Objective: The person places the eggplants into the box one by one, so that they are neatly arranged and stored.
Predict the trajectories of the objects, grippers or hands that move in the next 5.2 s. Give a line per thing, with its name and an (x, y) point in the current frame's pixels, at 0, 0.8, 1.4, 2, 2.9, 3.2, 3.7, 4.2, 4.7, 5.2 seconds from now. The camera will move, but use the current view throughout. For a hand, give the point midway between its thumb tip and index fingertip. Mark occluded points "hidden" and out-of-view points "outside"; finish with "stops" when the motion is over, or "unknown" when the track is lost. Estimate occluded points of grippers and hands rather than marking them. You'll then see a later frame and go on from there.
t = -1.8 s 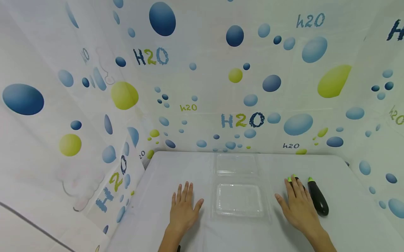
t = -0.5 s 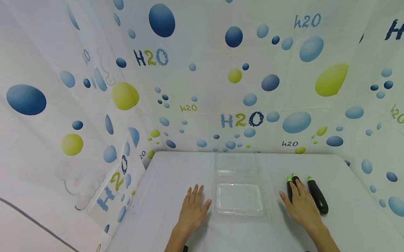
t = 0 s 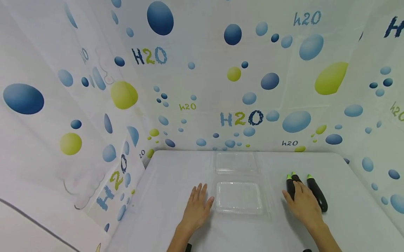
dark purple eggplant with green stem: (292, 189) (292, 189) (291, 191) (290, 188) (288, 187) (288, 183) (286, 180) (283, 177) (278, 174) (273, 172)
left hand: (204, 190) (205, 193) (206, 199) stops
right hand: (284, 186) (288, 193) (287, 193) (287, 192) (287, 191) (286, 187) (283, 181) (280, 178) (276, 176) (271, 174)

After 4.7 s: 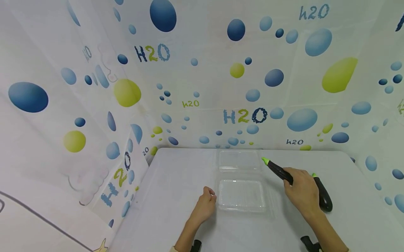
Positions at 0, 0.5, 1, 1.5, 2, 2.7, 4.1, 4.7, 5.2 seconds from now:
dark purple eggplant with green stem: (282, 174) (277, 172) (272, 170) (266, 169) (260, 169) (252, 169) (242, 172) (239, 176) (238, 178)
right hand: (280, 174) (275, 172) (270, 171) (264, 170) (259, 171) (252, 170) (241, 173) (238, 175) (237, 177)

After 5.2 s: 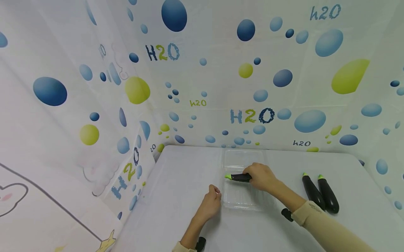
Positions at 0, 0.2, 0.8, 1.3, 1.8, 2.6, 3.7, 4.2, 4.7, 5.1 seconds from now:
right hand: (243, 177) (243, 177) (243, 181) (243, 180) (243, 179) (243, 174) (271, 163) (284, 164) (295, 171) (301, 174)

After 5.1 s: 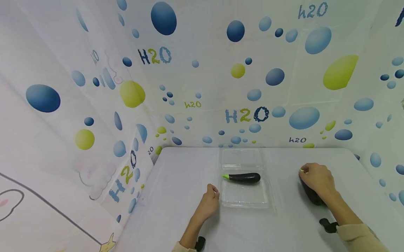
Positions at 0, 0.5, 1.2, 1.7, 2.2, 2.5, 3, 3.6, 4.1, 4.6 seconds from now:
dark purple eggplant with green stem: (309, 192) (309, 192) (309, 190) (307, 190) (308, 189) (308, 188) (307, 183) (304, 179) (300, 176) (296, 171)
right hand: (297, 172) (302, 176) (305, 181) (302, 181) (302, 181) (302, 179) (301, 176) (299, 172) (295, 168) (290, 164)

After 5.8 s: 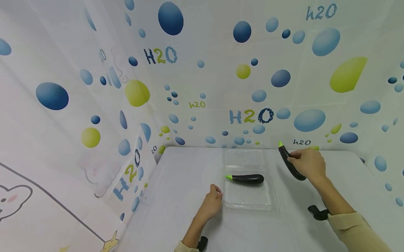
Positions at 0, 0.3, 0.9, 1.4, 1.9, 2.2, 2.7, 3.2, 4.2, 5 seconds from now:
dark purple eggplant with green stem: (290, 164) (287, 161) (278, 159) (269, 159) (261, 161) (257, 163) (252, 167) (247, 173) (242, 180) (241, 184)
right hand: (285, 157) (281, 155) (273, 154) (264, 156) (257, 160) (254, 162) (249, 167) (243, 174) (237, 180) (237, 185)

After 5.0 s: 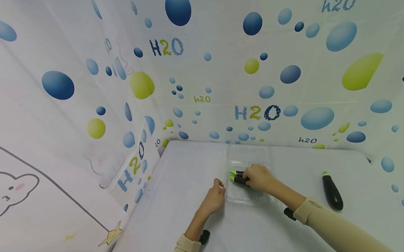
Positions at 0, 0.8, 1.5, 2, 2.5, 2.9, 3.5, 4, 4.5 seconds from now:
right hand: (241, 182) (242, 183) (242, 176) (251, 166) (267, 162) (281, 163) (299, 169) (314, 175) (324, 182)

